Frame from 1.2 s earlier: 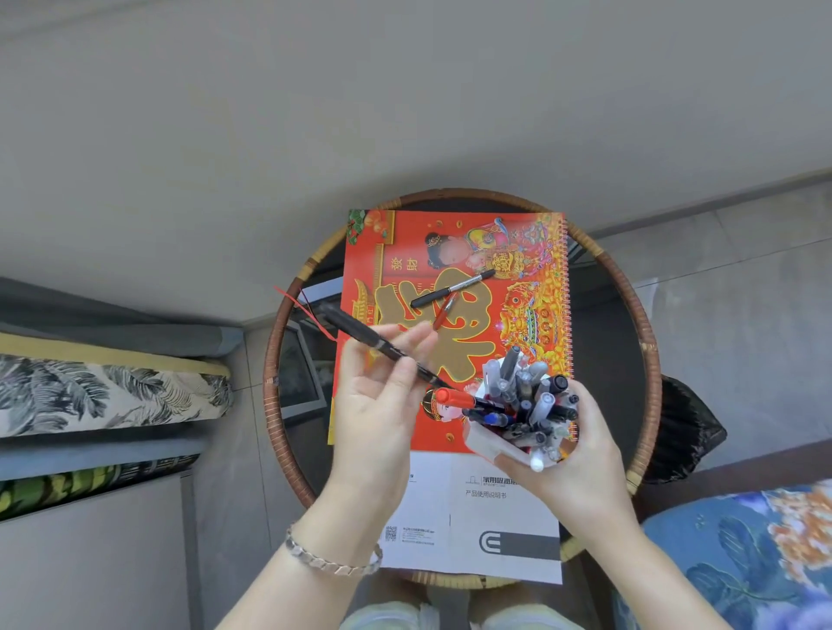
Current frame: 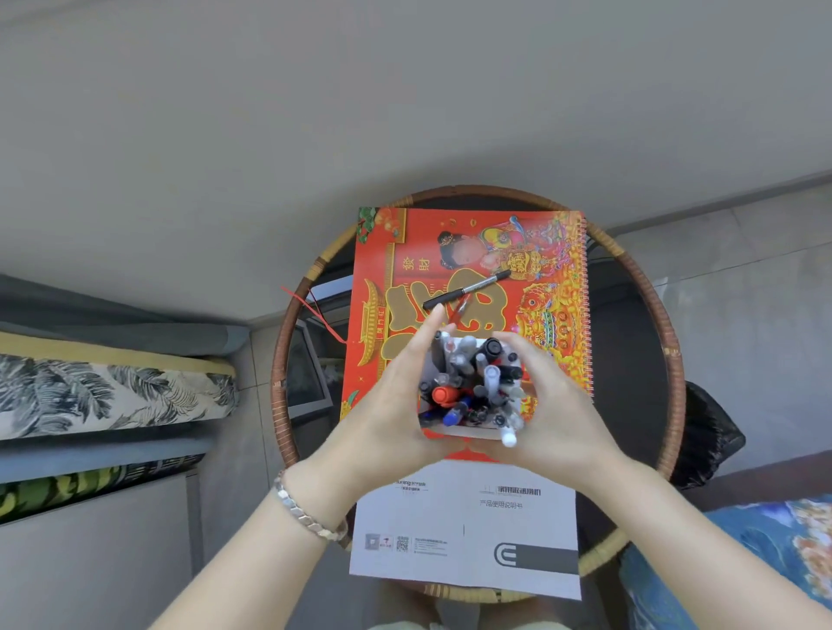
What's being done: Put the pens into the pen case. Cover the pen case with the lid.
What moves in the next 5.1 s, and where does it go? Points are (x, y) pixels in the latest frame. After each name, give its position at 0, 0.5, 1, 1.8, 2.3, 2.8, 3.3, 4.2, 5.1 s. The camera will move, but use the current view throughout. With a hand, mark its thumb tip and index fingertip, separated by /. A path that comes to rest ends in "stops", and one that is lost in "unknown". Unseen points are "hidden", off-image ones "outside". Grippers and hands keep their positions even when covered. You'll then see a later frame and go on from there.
white pen holder with red base: (471, 388) (375, 343) (375, 317) (435, 389) (466, 429) (448, 420) (477, 454) (493, 435) (476, 330)
black pen with clear barrel: (465, 290) (465, 290) (462, 285) (541, 280) (511, 373) hidden hidden hidden hidden
red pen: (459, 310) (446, 328) (470, 325) (605, 305) (556, 427) (690, 335) (566, 358) (533, 419) (497, 348)
left hand: (482, 445)/(446, 301) (419, 372)/(363, 300) (416, 346)/(364, 273) (454, 408)/(412, 298) (490, 449)/(448, 307) (472, 427)/(414, 310) (498, 461)/(459, 334) (549, 473)/(507, 338) (496, 373)/(478, 282)
right hand: (461, 444)/(474, 339) (455, 309)/(480, 296) (464, 302)/(440, 282) (566, 288)/(595, 208) (528, 361)/(520, 316) (793, 231)/(779, 208) (608, 273)/(584, 265) (546, 359)/(525, 338) (482, 367)/(495, 293)

